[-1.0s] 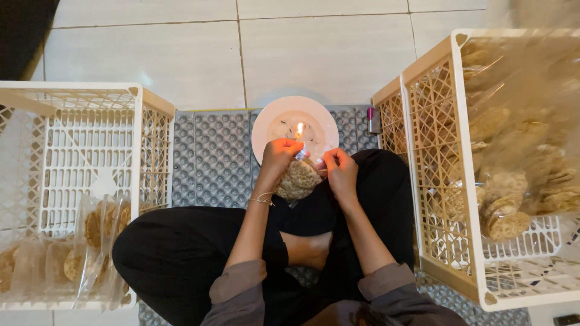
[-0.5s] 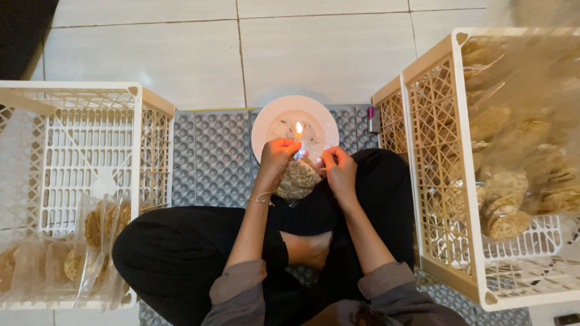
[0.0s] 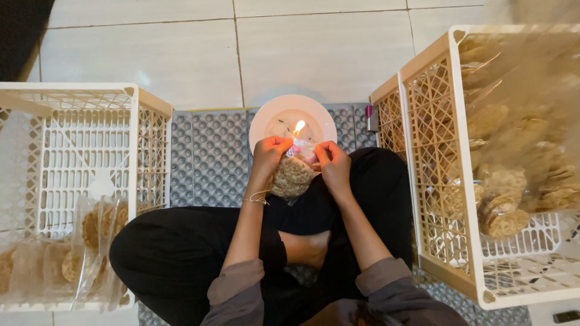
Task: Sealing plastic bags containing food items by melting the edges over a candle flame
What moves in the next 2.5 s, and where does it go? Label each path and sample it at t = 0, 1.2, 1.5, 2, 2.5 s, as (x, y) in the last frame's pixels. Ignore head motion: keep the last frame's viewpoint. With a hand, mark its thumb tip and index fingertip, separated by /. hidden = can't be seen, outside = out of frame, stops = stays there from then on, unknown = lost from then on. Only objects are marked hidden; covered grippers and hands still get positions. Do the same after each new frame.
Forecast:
clear plastic bag of round crackers: (293, 173) (290, 178) (289, 183) (292, 188) (293, 190)
left hand: (294, 140)/(293, 144) (299, 159)/(298, 158) (297, 164)/(295, 162) (298, 170)/(296, 169) (299, 173)/(296, 171)
right hand: (318, 148)/(316, 152) (300, 157)/(301, 157) (299, 164)/(299, 155) (300, 169)/(299, 162) (303, 171)/(300, 172)

